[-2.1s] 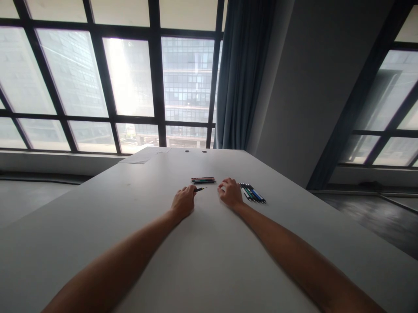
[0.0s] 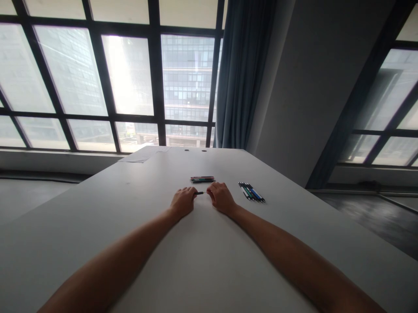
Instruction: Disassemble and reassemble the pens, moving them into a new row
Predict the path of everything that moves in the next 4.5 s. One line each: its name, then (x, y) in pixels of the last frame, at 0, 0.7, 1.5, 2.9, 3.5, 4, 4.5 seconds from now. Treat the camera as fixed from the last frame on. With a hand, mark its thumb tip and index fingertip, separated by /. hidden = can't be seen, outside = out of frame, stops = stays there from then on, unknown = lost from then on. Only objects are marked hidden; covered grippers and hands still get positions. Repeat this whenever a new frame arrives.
right hand: (209, 191)/(208, 193) (208, 192)/(207, 194) (218, 186)/(214, 182) (207, 193)/(205, 195) stops

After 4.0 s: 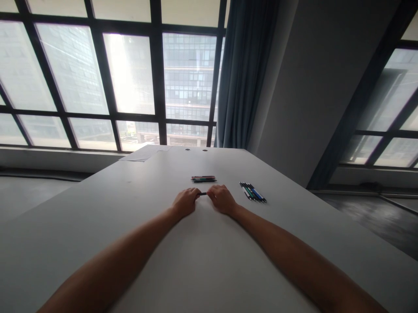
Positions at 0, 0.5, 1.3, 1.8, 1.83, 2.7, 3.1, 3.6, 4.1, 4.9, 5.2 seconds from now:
yellow pen with black grip: (195, 195) (195, 195) (199, 193) (208, 191) (210, 191) (219, 194) (219, 191) (212, 192) (209, 186) (209, 191) (223, 175)
left hand: (197, 196)/(201, 195) (198, 196)/(202, 195) (200, 195)/(203, 191) (203, 198)/(203, 189) (204, 199)/(202, 188) (201, 193)/(199, 194) (201, 193)/(199, 196) (200, 193)/(198, 195) (201, 194)/(199, 196) (207, 200)/(203, 200) (204, 197)/(204, 197)
right hand: (207, 193)/(208, 194) (208, 193)/(208, 195) (211, 190)/(211, 196) (206, 194)/(199, 187) (207, 194)/(199, 187) (204, 200)/(213, 199) (208, 191)/(210, 194) (207, 194)/(205, 193) (208, 190)/(209, 185) (208, 193)/(206, 190) (221, 176)/(218, 179)

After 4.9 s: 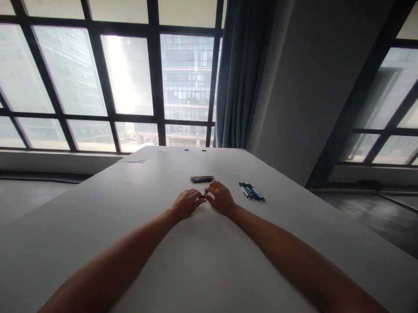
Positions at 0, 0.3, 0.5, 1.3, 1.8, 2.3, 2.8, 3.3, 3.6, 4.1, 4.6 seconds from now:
yellow pen with black grip: (208, 191) (222, 175) (223, 177) (226, 184) (225, 188) (222, 191) (213, 194) (219, 184) (252, 169) (260, 183) (260, 186)
left hand: (206, 200)/(203, 200) (203, 197)/(203, 197) (202, 197)/(201, 200) (202, 198)/(200, 202) (202, 198)/(200, 202) (202, 198)/(201, 201) (209, 210)/(214, 200) (200, 203)/(212, 192) (201, 201)/(207, 196) (202, 201)/(205, 202) (202, 201)/(204, 202)
right hand: (207, 193)/(205, 190) (219, 176)/(217, 179) (224, 173)/(224, 184) (215, 180)/(218, 182) (215, 192)/(216, 193) (214, 187)/(214, 188) (211, 189)/(210, 184) (222, 182)/(218, 177) (247, 171)/(250, 162) (260, 186)/(256, 176) (258, 187)/(254, 181)

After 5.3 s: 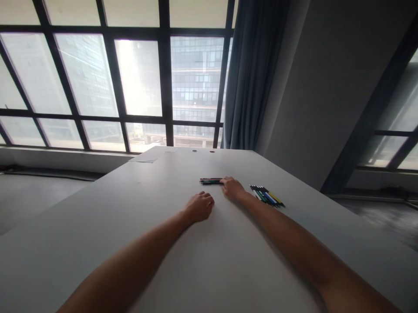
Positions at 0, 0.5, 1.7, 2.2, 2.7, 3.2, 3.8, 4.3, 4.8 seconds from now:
black pen: (212, 183) (214, 187) (217, 189) (218, 189) (215, 190) (214, 191) (219, 194) (213, 191) (200, 194)
left hand: (212, 204)/(214, 206) (212, 203)/(214, 205) (209, 192)/(210, 189) (210, 194)/(212, 191) (202, 188)/(202, 191) (202, 186)/(203, 187) (214, 203)/(217, 202) (206, 198)/(214, 187) (215, 200)/(212, 195)
right hand: (223, 187)/(221, 183) (220, 186)/(219, 185) (230, 186)/(226, 189) (230, 185)/(227, 189) (226, 186)/(228, 196) (221, 192)/(222, 195) (225, 189)/(224, 183) (225, 188)/(223, 183) (216, 194)/(217, 199)

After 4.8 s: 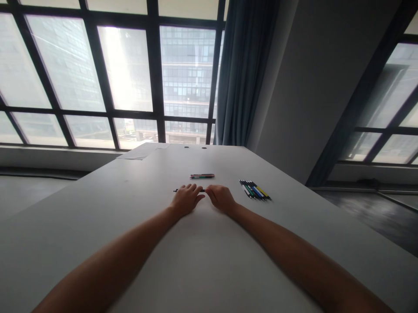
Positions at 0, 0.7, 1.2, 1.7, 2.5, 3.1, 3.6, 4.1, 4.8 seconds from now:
black pen: (189, 190) (189, 195) (189, 194) (189, 195) (188, 195) (188, 194) (187, 195) (182, 195) (182, 196)
small pen tip cone: hidden hidden hidden hidden hidden (208, 188) (206, 192) (210, 190) (220, 184)
left hand: (204, 195)/(201, 191) (201, 196)/(200, 195) (201, 195)/(201, 194) (201, 195)/(202, 194) (201, 195)/(201, 194) (200, 195)/(200, 194) (200, 195)/(198, 195) (201, 193)/(191, 196) (201, 195)/(192, 198)
right hand: (205, 190)/(207, 194) (203, 193)/(205, 198) (203, 194)/(203, 189) (204, 192)/(204, 192) (204, 193)/(204, 193) (211, 190)/(206, 189) (207, 193)/(205, 194) (210, 192)/(209, 193) (221, 184)/(219, 184)

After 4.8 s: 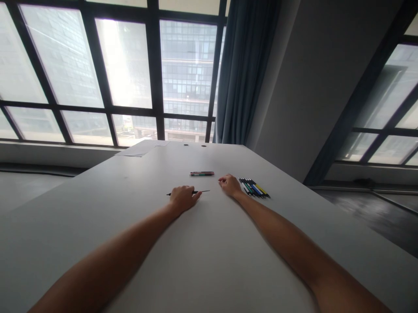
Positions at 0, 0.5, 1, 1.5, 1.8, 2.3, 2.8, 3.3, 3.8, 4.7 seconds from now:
thin pen refill: (204, 190) (204, 191) (203, 191) (203, 190) (203, 191) (203, 190) (203, 192) (214, 186) stops
left hand: (201, 192)/(192, 195) (201, 192)/(192, 196) (202, 192)/(193, 195) (200, 191)/(192, 195) (200, 192)/(192, 195) (200, 192)/(192, 195) (202, 192)/(193, 195) (193, 189)/(188, 191) stops
right hand: (220, 182)/(219, 182) (226, 180)/(221, 177) (206, 192)/(204, 192) (221, 182)/(219, 180) (218, 183)/(215, 182) (217, 182)/(214, 181) (204, 192)/(204, 193) (218, 187)/(218, 188) (215, 186)/(214, 185) (217, 187)/(214, 185)

